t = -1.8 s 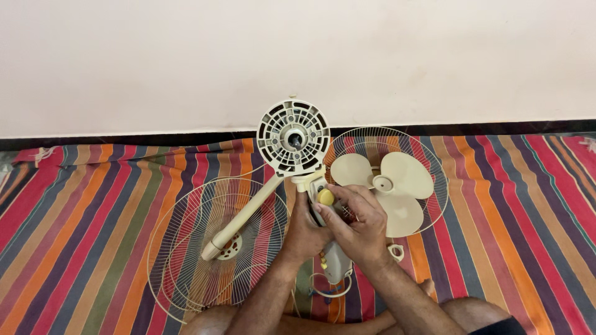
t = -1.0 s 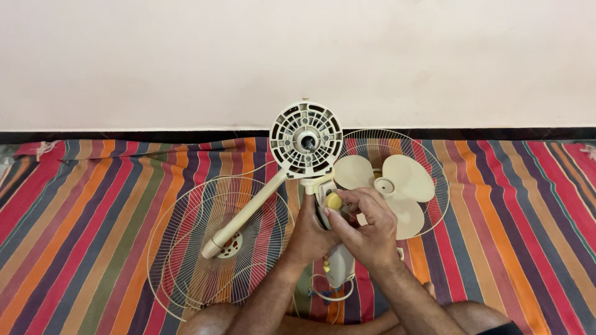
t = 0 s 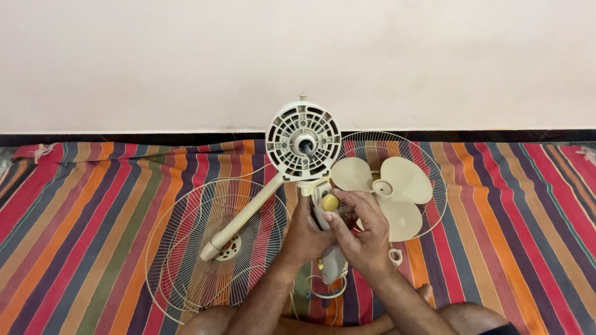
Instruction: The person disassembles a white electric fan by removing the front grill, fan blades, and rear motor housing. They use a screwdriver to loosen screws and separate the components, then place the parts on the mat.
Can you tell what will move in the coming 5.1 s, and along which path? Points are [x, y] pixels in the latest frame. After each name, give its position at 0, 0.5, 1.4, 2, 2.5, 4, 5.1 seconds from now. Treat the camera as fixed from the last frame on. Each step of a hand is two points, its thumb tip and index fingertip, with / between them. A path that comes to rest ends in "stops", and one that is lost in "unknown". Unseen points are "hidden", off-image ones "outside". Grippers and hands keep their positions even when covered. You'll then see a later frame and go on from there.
white fan motor with control housing: [312, 180] [296, 174] [307, 187] [301, 192] [316, 181] [301, 170] [308, 172]
left hand: [349, 224]/[328, 180] [336, 212]/[306, 170] [281, 175]/[273, 155] [283, 180]/[273, 151] [292, 188]/[273, 144] [315, 200]/[301, 167] [330, 212]/[327, 188]
right hand: [328, 216]/[337, 193] [322, 249]/[322, 212] [322, 243]/[334, 214] [326, 251]/[329, 220] [336, 244]/[331, 220] [325, 228]/[320, 223] [338, 217]/[327, 204]

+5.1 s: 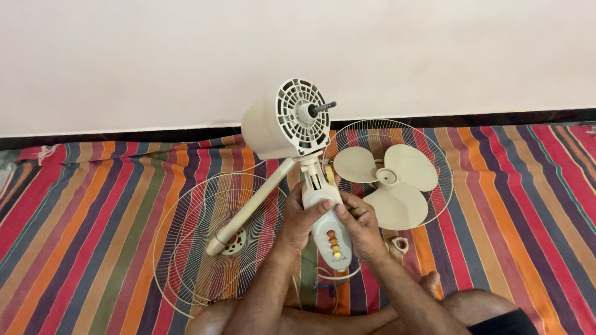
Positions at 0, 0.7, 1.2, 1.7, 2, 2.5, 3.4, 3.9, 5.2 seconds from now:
white fan motor with control housing: [307, 164] [280, 146] [276, 143] [281, 143] [285, 143] [286, 144] [308, 162] [306, 170] [310, 180]
left hand: [330, 203]/[327, 179] [306, 181]/[300, 164] [303, 176]/[298, 164] [308, 177]/[302, 163] [312, 178]/[305, 166] [310, 178]/[305, 166] [322, 185]/[319, 181] [318, 188]/[317, 186] [314, 215]/[309, 201]
right hand: [338, 207]/[328, 195] [315, 227]/[319, 210] [313, 232]/[313, 213] [326, 221]/[325, 196] [322, 223]/[324, 198] [323, 236]/[326, 197] [331, 221]/[329, 201] [329, 220]/[325, 206] [329, 219]/[327, 210]

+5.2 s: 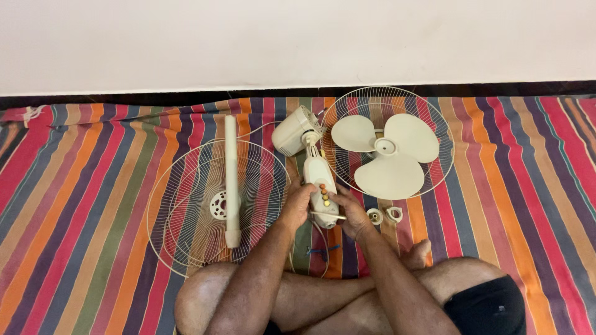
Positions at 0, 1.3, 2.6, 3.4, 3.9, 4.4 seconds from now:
white fan motor with control housing: [311, 154] [313, 154] [311, 152] [310, 156] [315, 152] [319, 139]
left hand: [315, 189]/[309, 176] [324, 188]/[312, 175] [319, 183]/[318, 178] [319, 170]/[317, 169] [325, 166]/[321, 159] [335, 156]/[327, 140]
right hand: [330, 193]/[327, 185] [331, 200]/[330, 183] [320, 228]/[341, 186] [317, 228]/[331, 196] [317, 226]/[335, 190] [321, 219]/[351, 181]

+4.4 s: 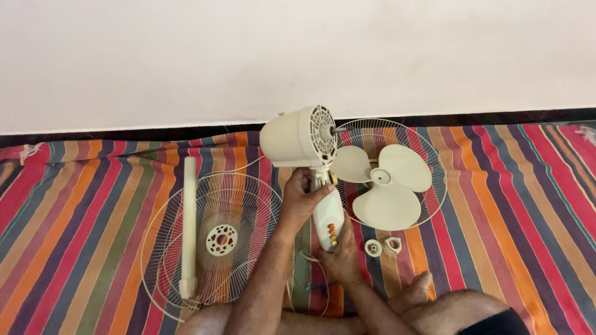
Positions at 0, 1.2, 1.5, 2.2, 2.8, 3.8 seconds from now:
white fan motor with control housing: [315, 169] [305, 179] [303, 176] [312, 185] [298, 188] [304, 191]
left hand: [331, 186]/[322, 170] [317, 185]/[305, 165] [310, 179]/[304, 163] [312, 191]/[308, 175] [306, 191]/[299, 176] [312, 195]/[314, 183]
right hand: [319, 249]/[348, 209] [318, 270]/[323, 223] [321, 272]/[321, 225] [322, 246]/[330, 196] [316, 216]/[318, 198] [323, 207]/[322, 199]

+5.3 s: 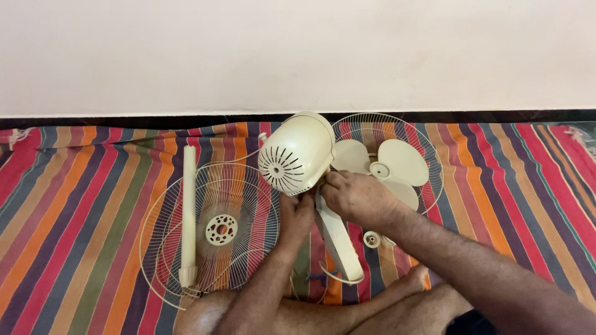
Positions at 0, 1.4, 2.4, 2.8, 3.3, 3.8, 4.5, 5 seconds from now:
left hand: [311, 189]/[318, 175] [315, 183]/[315, 173] [303, 187]/[303, 167] [304, 180]/[301, 159] [309, 176]/[307, 158] [316, 185]/[292, 155] [320, 192]/[303, 158] [318, 183]/[294, 159]
right hand: [334, 199]/[333, 195] [321, 215]/[331, 186] [325, 214]/[330, 187] [331, 209]/[329, 188] [335, 209]/[327, 193] [313, 229]/[317, 188] [321, 223]/[315, 190] [315, 214]/[332, 185]

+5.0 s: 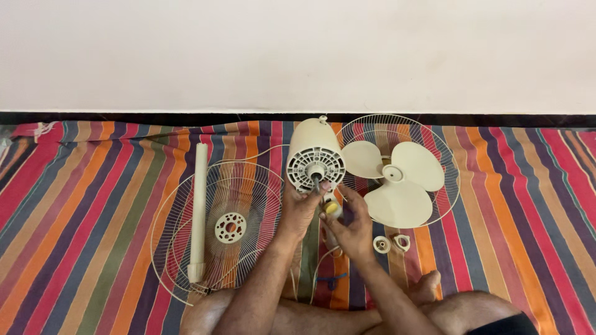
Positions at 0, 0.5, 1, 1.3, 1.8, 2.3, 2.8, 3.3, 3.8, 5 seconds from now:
left hand: [327, 185]/[305, 160] [330, 181]/[300, 155] [327, 180]/[295, 155] [325, 181]/[292, 156] [324, 179]/[295, 156] [327, 182]/[295, 157] [329, 181]/[296, 155] [328, 182]/[296, 157] [329, 180]/[297, 154] [334, 200]/[298, 159]
right hand: [325, 216]/[343, 187] [332, 213]/[339, 197] [329, 214]/[342, 201] [330, 208]/[340, 198] stops

